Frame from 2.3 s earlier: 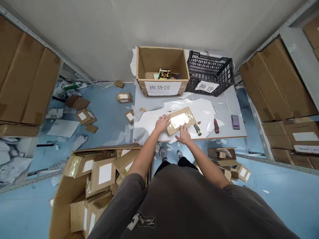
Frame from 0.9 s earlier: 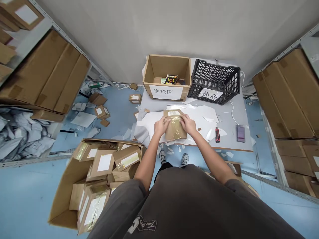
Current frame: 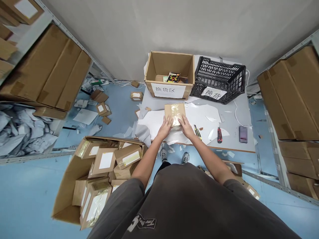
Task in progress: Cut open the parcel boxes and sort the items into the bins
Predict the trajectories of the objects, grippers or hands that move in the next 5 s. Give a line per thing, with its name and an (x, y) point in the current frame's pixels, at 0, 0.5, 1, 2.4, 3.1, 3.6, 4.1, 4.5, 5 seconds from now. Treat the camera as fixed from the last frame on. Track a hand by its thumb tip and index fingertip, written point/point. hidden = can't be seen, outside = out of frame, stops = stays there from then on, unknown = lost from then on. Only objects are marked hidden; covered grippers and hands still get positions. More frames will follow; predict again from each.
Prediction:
small taped cardboard parcel: (175, 116) (175, 116) (174, 106) (180, 120) (175, 114) (162, 114) (167, 110) (168, 110) (178, 124)
left hand: (171, 127)/(174, 119) (172, 118)/(172, 112) (173, 121)/(169, 111) (177, 120)/(178, 112) (171, 118)/(165, 108) (158, 120)/(150, 113) (169, 117)/(166, 110) (173, 122)/(170, 113) (172, 116)/(171, 110)
right hand: (180, 126)/(176, 118) (181, 117)/(177, 111) (181, 116)/(181, 107) (186, 121)/(186, 112) (180, 130)/(184, 117) (167, 129)/(171, 113) (176, 123)/(176, 112) (177, 118)/(176, 112) (178, 117)/(177, 110)

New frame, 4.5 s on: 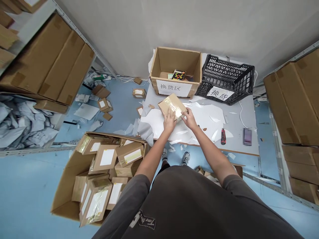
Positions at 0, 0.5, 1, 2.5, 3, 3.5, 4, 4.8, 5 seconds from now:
small taped cardboard parcel: (172, 108) (182, 124) (179, 116) (178, 120) (178, 120) (179, 119) (177, 119) (175, 121) (175, 121)
yellow and black utility knife: hidden hidden hidden (175, 109) (174, 112) (186, 132) (188, 135) (196, 130) (195, 130)
left hand: (176, 121)/(174, 112) (176, 115)/(176, 108) (179, 120)/(177, 112) (174, 120)/(169, 108) (175, 120)/(170, 109) (175, 120)/(170, 109) (176, 132)/(183, 125) (179, 136)/(184, 124) (179, 136)/(184, 124)
right hand: (181, 117)/(180, 111) (182, 116)/(182, 109) (186, 121)/(186, 113) (175, 111)/(176, 108) (174, 116)/(177, 112) (189, 136)/(188, 133) (187, 139)/(187, 134) (195, 130)/(195, 133) (193, 130)/(194, 133)

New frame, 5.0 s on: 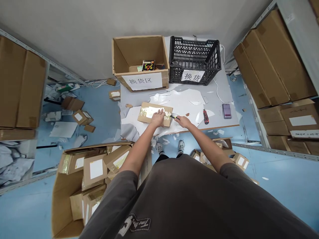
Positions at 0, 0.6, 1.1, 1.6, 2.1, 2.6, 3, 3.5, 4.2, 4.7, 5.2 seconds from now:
yellow and black utility knife: (176, 118) (179, 125) (179, 128) (179, 129) (180, 129) (179, 133) (183, 129) (180, 122) (179, 117) (178, 115) (181, 126)
left hand: (163, 128)/(165, 116) (163, 129)/(167, 116) (163, 129)/(166, 117) (165, 130)/(166, 118) (165, 130)/(166, 118) (165, 130)/(166, 118) (166, 118)/(168, 112) (166, 121)/(168, 112) (166, 118)/(168, 113) (166, 118)/(168, 113) (159, 114)/(160, 109)
right hand: (175, 119)/(177, 121) (172, 120)/(176, 123) (171, 120)/(175, 124) (172, 122)/(176, 126) (174, 124)/(176, 127) (172, 126)/(175, 129) (179, 124)/(181, 128) (177, 123)/(177, 122) (176, 119)/(175, 116) (176, 118)/(176, 115) (173, 121)/(177, 122)

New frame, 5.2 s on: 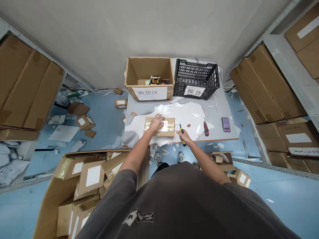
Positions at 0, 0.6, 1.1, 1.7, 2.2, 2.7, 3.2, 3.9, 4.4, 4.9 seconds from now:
yellow and black utility knife: (182, 135) (175, 114) (174, 126) (180, 123) (180, 129) (177, 126) (181, 137) (180, 131) (177, 126) (178, 123)
left hand: (163, 123)/(164, 118) (154, 130)/(149, 126) (153, 134)/(152, 130) (162, 135)/(167, 128) (166, 135)/(168, 125) (167, 135)/(167, 123) (167, 136)/(168, 123) (166, 126)/(169, 119) (167, 126)/(168, 122) (167, 126)/(168, 122)
right hand: (175, 131)/(179, 132) (170, 115)/(174, 114) (168, 128)/(172, 127) (173, 120)/(175, 122) (176, 127)/(177, 129) (174, 128)/(176, 129) (171, 133)/(175, 134) (179, 130)/(179, 132) (176, 127)/(176, 126) (176, 125)/(175, 124)

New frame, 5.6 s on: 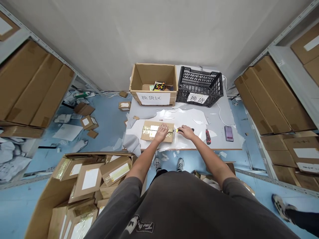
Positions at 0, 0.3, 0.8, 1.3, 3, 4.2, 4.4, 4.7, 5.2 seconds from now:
yellow and black utility knife: (180, 130) (189, 138) (178, 137) (176, 122) (171, 141) (155, 125) (160, 130) (172, 141) (173, 143)
left hand: (168, 133)/(170, 128) (168, 130)/(169, 126) (160, 128)/(159, 122) (158, 140)/(152, 134) (157, 141)/(155, 140) (157, 136)/(151, 123) (157, 135)/(151, 123) (156, 135)/(150, 122) (157, 135)/(153, 124)
right hand: (179, 132)/(178, 131) (188, 131)/(187, 135) (172, 133)/(177, 134) (173, 121)/(175, 121) (166, 135)/(167, 137) (155, 132)/(157, 128) (155, 133)/(158, 130) (171, 145)/(171, 143) (174, 148)/(174, 147)

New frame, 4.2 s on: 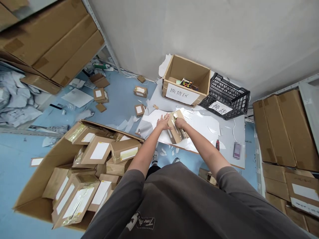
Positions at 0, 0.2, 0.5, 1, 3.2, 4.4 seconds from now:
yellow and black utility knife: (175, 119) (178, 125) (187, 140) (188, 141) (197, 141) (195, 144)
left hand: (173, 129)/(171, 116) (173, 129)/(171, 116) (172, 129)/(170, 115) (174, 129)/(173, 117) (180, 142)/(184, 134) (181, 142)/(186, 136)
right hand: (172, 126)/(175, 122) (173, 127)/(176, 125) (184, 143)/(185, 141) (188, 147)/(187, 146) (190, 137)/(191, 139) (192, 138)/(192, 141)

